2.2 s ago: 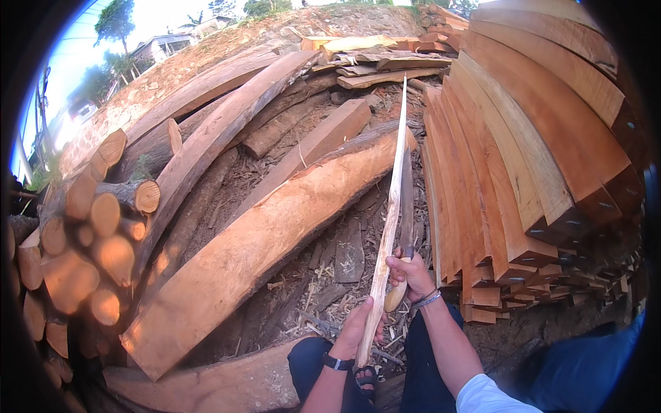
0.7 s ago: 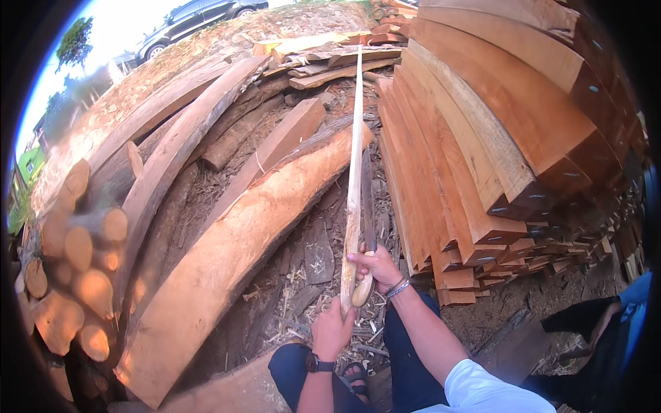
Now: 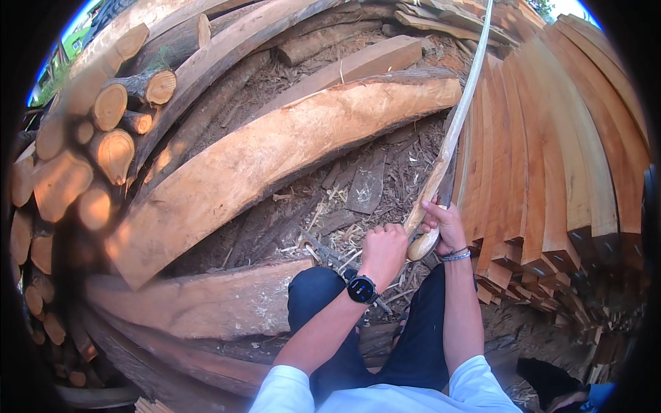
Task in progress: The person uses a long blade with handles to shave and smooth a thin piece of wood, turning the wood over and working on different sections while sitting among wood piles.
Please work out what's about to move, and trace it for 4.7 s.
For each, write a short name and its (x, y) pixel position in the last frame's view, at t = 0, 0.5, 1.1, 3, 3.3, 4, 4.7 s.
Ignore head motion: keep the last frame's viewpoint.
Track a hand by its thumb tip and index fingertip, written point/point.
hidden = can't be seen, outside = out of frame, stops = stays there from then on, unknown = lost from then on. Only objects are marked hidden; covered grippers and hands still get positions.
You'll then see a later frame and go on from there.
long thin pale wooden stick: (450, 141) (430, 159) (398, 163) (405, 171) (402, 168) (386, 157) (384, 141)
long knife with wooden handle: (444, 194) (435, 189) (413, 193) (421, 199) (418, 198) (411, 195) (409, 193)
left hand: (397, 246)/(392, 236) (392, 231)/(383, 211) (393, 209)/(391, 207) unknown
right hand: (425, 202)/(435, 203) (411, 207)/(422, 207) (394, 221)/(401, 220) (401, 222)/(414, 219) (398, 223)/(412, 219) (390, 231)/(402, 225) (390, 230)/(401, 222)

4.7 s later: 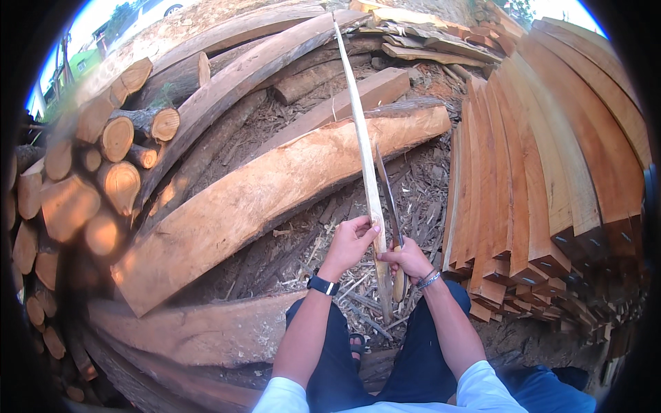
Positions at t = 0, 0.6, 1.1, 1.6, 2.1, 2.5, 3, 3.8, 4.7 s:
long thin pale wooden stick: (369, 176) (369, 181) (363, 174) (363, 178) (363, 178) (363, 178) (361, 174) (358, 178) (305, 172)
long knife with wooden handle: (395, 222) (393, 225) (391, 230) (392, 234) (391, 232) (390, 232) (389, 232) (392, 234) (345, 270)
left hand: (378, 228)/(380, 223) (375, 223)/(378, 219) (373, 225)/(376, 220) (373, 224)/(376, 220) (369, 221)/(376, 219) (369, 221)/(376, 219) (371, 222)/(375, 219) (376, 224)/(373, 220) (299, 126)/(323, 139)
right hand: (378, 257)/(389, 250) (378, 260)/(388, 254) (376, 262)/(387, 255) (375, 261)/(387, 254) (376, 263)/(386, 254) (375, 263)/(386, 254) (374, 262)/(384, 254) (374, 262)/(387, 258) (331, 294)/(339, 280)

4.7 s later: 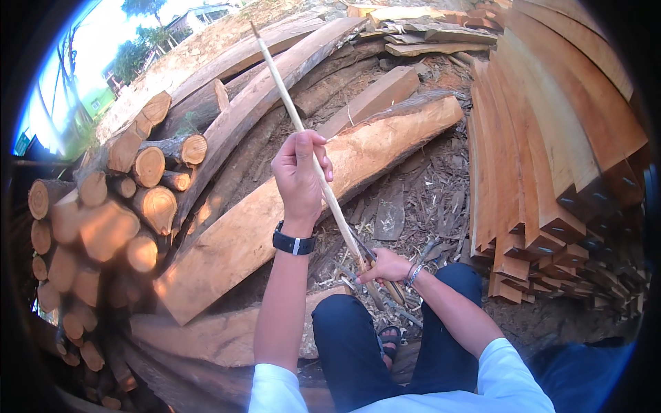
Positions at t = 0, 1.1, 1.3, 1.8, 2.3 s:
long thin pale wooden stick: (319, 171) hidden hidden hidden (208, 330)
long knife with wooden handle: (370, 258) (408, 227) (404, 232) (414, 232) (393, 211)
left hand: (302, 134)/(324, 142) (186, 315)/(177, 312) (180, 294)/(192, 292) (137, 295)/(162, 296) (138, 335)/(169, 342)
right hand: (358, 281)/(366, 268) (389, 233)/(396, 240) (386, 238)/(395, 246) (395, 239)/(398, 244) (381, 246)/(394, 252)

